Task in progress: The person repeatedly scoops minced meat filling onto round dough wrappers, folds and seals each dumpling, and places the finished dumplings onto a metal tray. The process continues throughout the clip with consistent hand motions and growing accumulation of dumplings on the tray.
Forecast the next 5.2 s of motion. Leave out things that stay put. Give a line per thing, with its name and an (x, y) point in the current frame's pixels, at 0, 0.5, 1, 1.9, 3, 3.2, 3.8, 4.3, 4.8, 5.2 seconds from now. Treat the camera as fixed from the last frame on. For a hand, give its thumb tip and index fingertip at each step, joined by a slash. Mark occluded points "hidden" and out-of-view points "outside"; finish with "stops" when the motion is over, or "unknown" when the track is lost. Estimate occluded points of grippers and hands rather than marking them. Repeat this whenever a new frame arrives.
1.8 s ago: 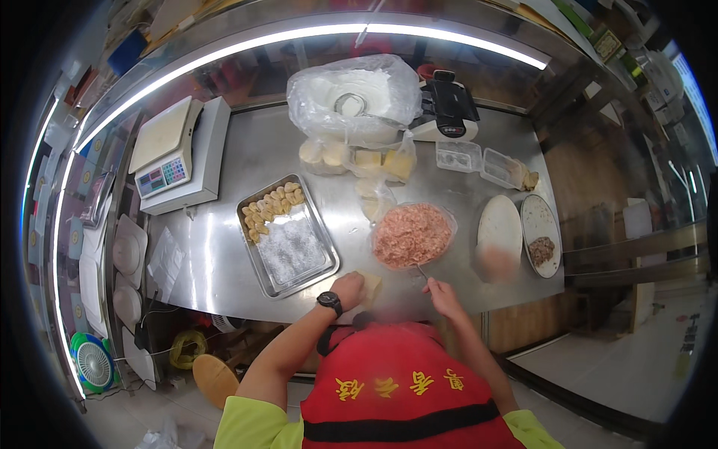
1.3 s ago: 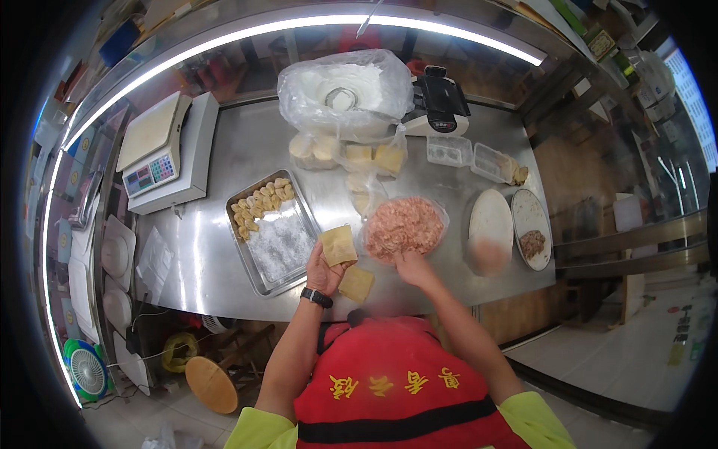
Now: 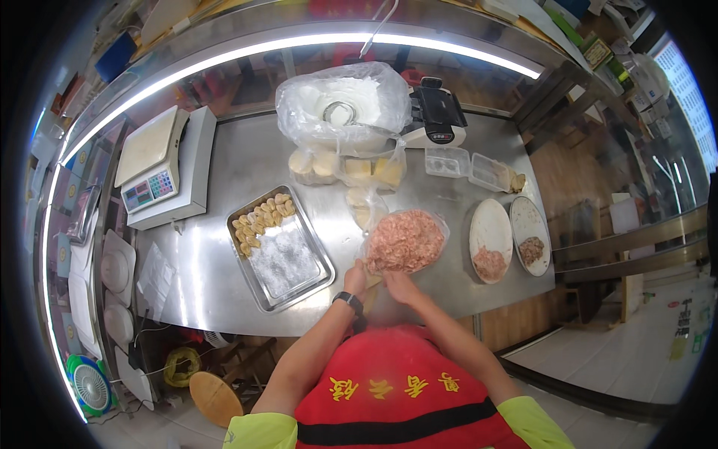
metal filling spatula: hidden (375, 280) (386, 273) (409, 260) (420, 257) (400, 263) hidden hidden (416, 286) (411, 283)
yellow dumpling wrapper: (370, 275) (362, 271) (380, 259) (380, 254) (380, 255) (384, 251) (384, 260) (381, 275) hidden hidden
left hand: (358, 258)/(373, 262) (347, 264)/(362, 263) (363, 252)/(376, 259) (366, 241)/(380, 242) (366, 242)/(381, 243) (369, 242)/(385, 243) (380, 271)/(383, 262) (386, 279)/(387, 269) (307, 249)/(302, 264) (284, 252)/(276, 243)
right hand: (386, 272)/(386, 282) (375, 280)/(380, 285) (392, 269)/(389, 281) (415, 268)/(419, 270) (426, 263)/(426, 270) (408, 269)/(413, 274) (401, 270)/(409, 279) (387, 271)/(400, 276) (427, 285)/(434, 297) (420, 281)/(424, 296)

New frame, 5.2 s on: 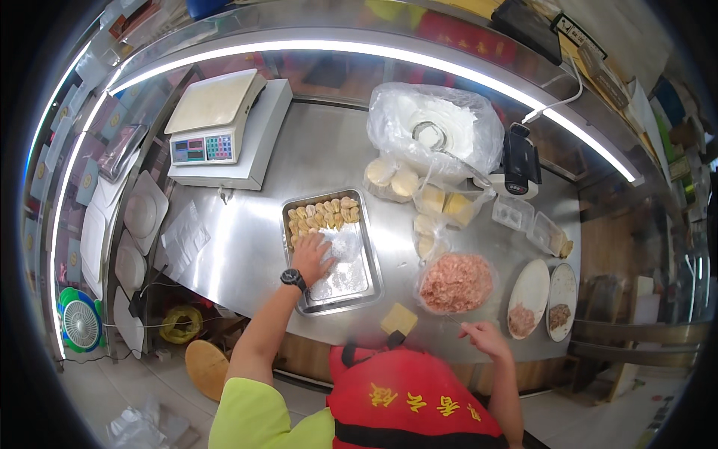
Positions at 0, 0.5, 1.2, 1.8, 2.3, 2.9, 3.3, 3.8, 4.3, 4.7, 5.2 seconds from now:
metal filling spatula: (454, 323) (455, 320) hidden hidden hidden (438, 293) (461, 297) (471, 309) hidden hidden hidden
yellow dumpling wrapper: hidden (402, 315) (393, 285) (415, 290) (409, 296) (427, 290) (432, 283) (431, 284) (437, 292) (434, 302) (430, 317)
left hand: (337, 258)/(332, 246) (397, 325)/(395, 322) (391, 278)/(398, 277) (410, 277)/(418, 285) (397, 283)/(407, 287) (421, 278)/(428, 284) (420, 267)/(434, 272) (420, 267)/(434, 270) (426, 275)/(438, 280) (438, 314)/(438, 304) (435, 321)/(437, 310)
right hand: (464, 324)/(461, 338) (463, 326)/(457, 339) (441, 285)/(441, 294) (430, 291)/(429, 299) (416, 310)/(419, 316) (445, 303)/(435, 316) (468, 301)/(458, 313) (478, 315)/(469, 327) (443, 308)/(446, 312) (449, 316)/(456, 323) (437, 313)/(450, 315)

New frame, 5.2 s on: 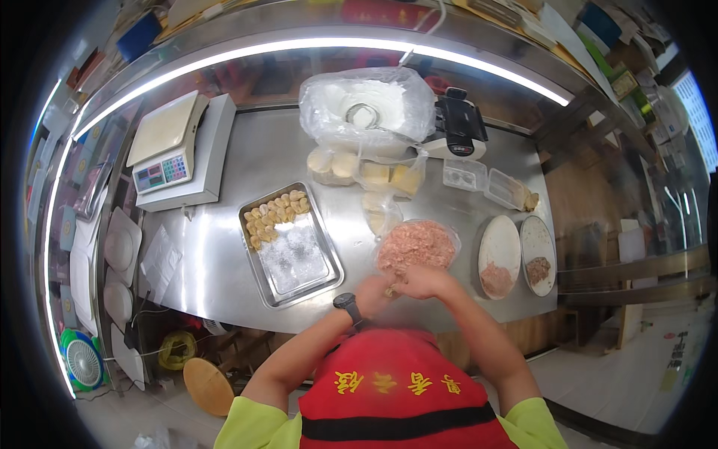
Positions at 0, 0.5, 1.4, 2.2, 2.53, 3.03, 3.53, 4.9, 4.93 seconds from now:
metal filling spatula: hidden (429, 288) (419, 291) (404, 287) (399, 285) (396, 292) hidden hidden hidden
yellow dumpling wrapper: hidden hidden (370, 297) (358, 291) (368, 288) (375, 287) (373, 282) (386, 270) (385, 271)
left hand: (397, 294)/(397, 283) (326, 245)/(323, 259) (365, 308)/(363, 304) (350, 284)/(358, 280) (364, 276)/(369, 279) (366, 271)/(378, 278) (365, 267)/(373, 275) (370, 253)/(385, 257) (372, 253)/(387, 257)
right hand: (394, 285)/(411, 285) (437, 288)/(444, 299) (426, 294)/(427, 307) (407, 286)/(411, 291) (401, 279)/(405, 298) (398, 284)/(396, 302) (396, 276)/(397, 287) (392, 281)/(398, 287) (392, 281)/(398, 286)

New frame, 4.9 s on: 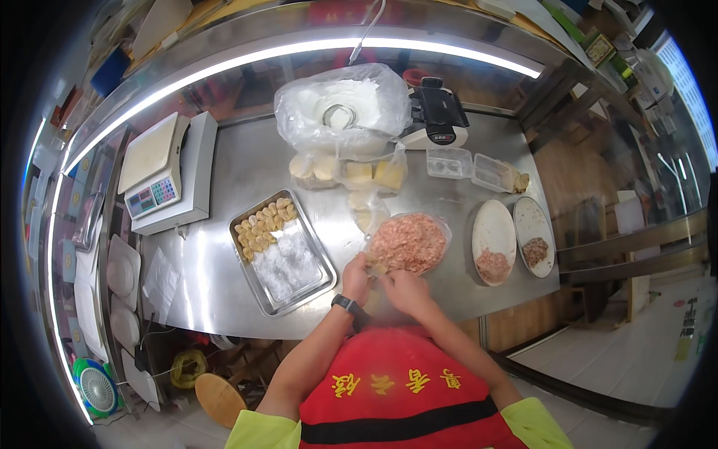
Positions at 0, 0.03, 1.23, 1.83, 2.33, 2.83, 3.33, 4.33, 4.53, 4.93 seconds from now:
metal filling spatula: hidden hidden (420, 288) (411, 286) (413, 281) hidden hidden (385, 264) (391, 265) (407, 255)
yellow dumpling wrapper: hidden hidden (360, 299) (360, 299) (365, 298) (348, 259) (366, 248) (367, 254) (372, 250) (373, 245)
left hand: (359, 252)/(376, 254) (361, 252)/(377, 254) (310, 246)/(307, 263) (351, 296)/(346, 295) (364, 308)/(359, 308) (334, 251)/(346, 246) (363, 246)/(371, 258) (355, 247)/(368, 247) (375, 249)/(380, 246) (369, 238)/(375, 234)
right hand: (383, 278)/(391, 283) (383, 278)/(390, 282) (429, 289)/(436, 303) (419, 287)/(422, 302) (417, 283)/(417, 296) (402, 247)/(407, 259) (397, 253)/(399, 263) (395, 271)/(402, 278) (395, 271)/(405, 273) (411, 257)/(420, 257)

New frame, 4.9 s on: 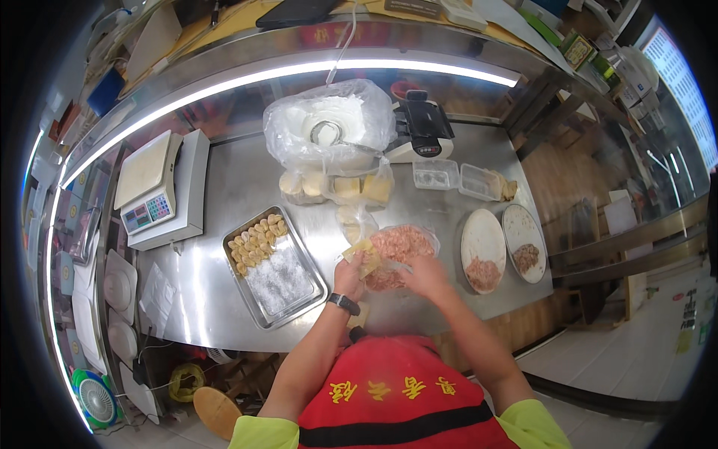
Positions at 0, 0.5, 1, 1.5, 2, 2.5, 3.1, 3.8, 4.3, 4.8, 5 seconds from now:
metal filling spatula: (397, 266) (398, 264) (381, 271) hidden hidden hidden (411, 299) (410, 296) hidden hidden hidden
yellow dumpling wrapper: (363, 257) (371, 257) (374, 261) (377, 271) (379, 273) (361, 274) hidden hidden hidden hidden hidden
yellow dumpling wrapper: hidden hidden hidden hidden hidden hidden (350, 310) (358, 308) (356, 308) (339, 268) (343, 286)
left hand: (359, 251)/(365, 247) (356, 246)/(373, 246) (357, 251)/(373, 252) (362, 253)/(380, 257) (384, 284)/(383, 274) (372, 275)/(368, 273) (294, 247)/(283, 248) (357, 321)/(356, 317) (351, 310)/(348, 310) (333, 265)/(338, 261) (342, 287)/(342, 287)
right hand: (400, 268)/(410, 268) (404, 270)/(411, 273) (389, 276)/(398, 282) (385, 279)/(396, 285) (390, 280)/(401, 288) (400, 278)/(413, 284) (419, 300)/(426, 312) (419, 298)/(420, 313) (396, 269)/(397, 283) (378, 258)/(389, 268) (381, 264)/(391, 274)

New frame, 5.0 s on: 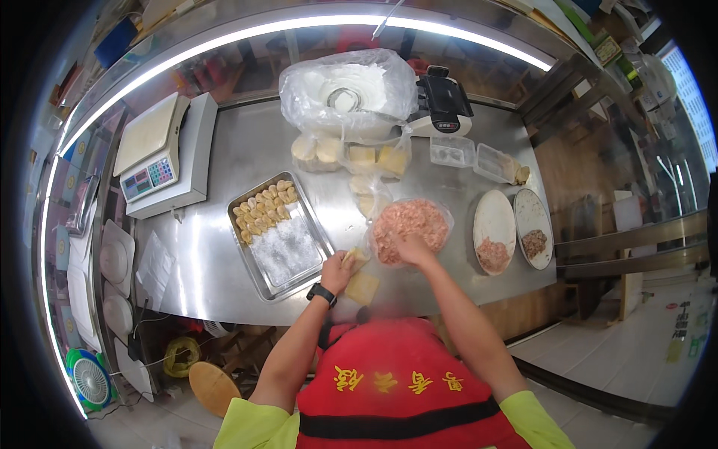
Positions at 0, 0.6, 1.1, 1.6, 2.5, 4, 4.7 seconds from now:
metal filling spatula: hidden (381, 272) (399, 247) (394, 237) (392, 230) hidden (372, 256)
yellow dumpling wrapper: (355, 258) (360, 273) (349, 254) (350, 243) (356, 243) (369, 236) (362, 239)
left hand: (353, 259)/(351, 259) (357, 274)/(360, 265) (344, 244)/(350, 240) (357, 240)/(356, 238) (360, 238)/(360, 231) (364, 231)/(372, 239) (347, 233)/(362, 231)
right hand: (394, 237)/(402, 248) (373, 284)/(369, 271) (406, 253)/(399, 265) (399, 240)/(397, 255) (384, 244)/(382, 250) (390, 236)/(387, 255) (382, 259)/(384, 272)

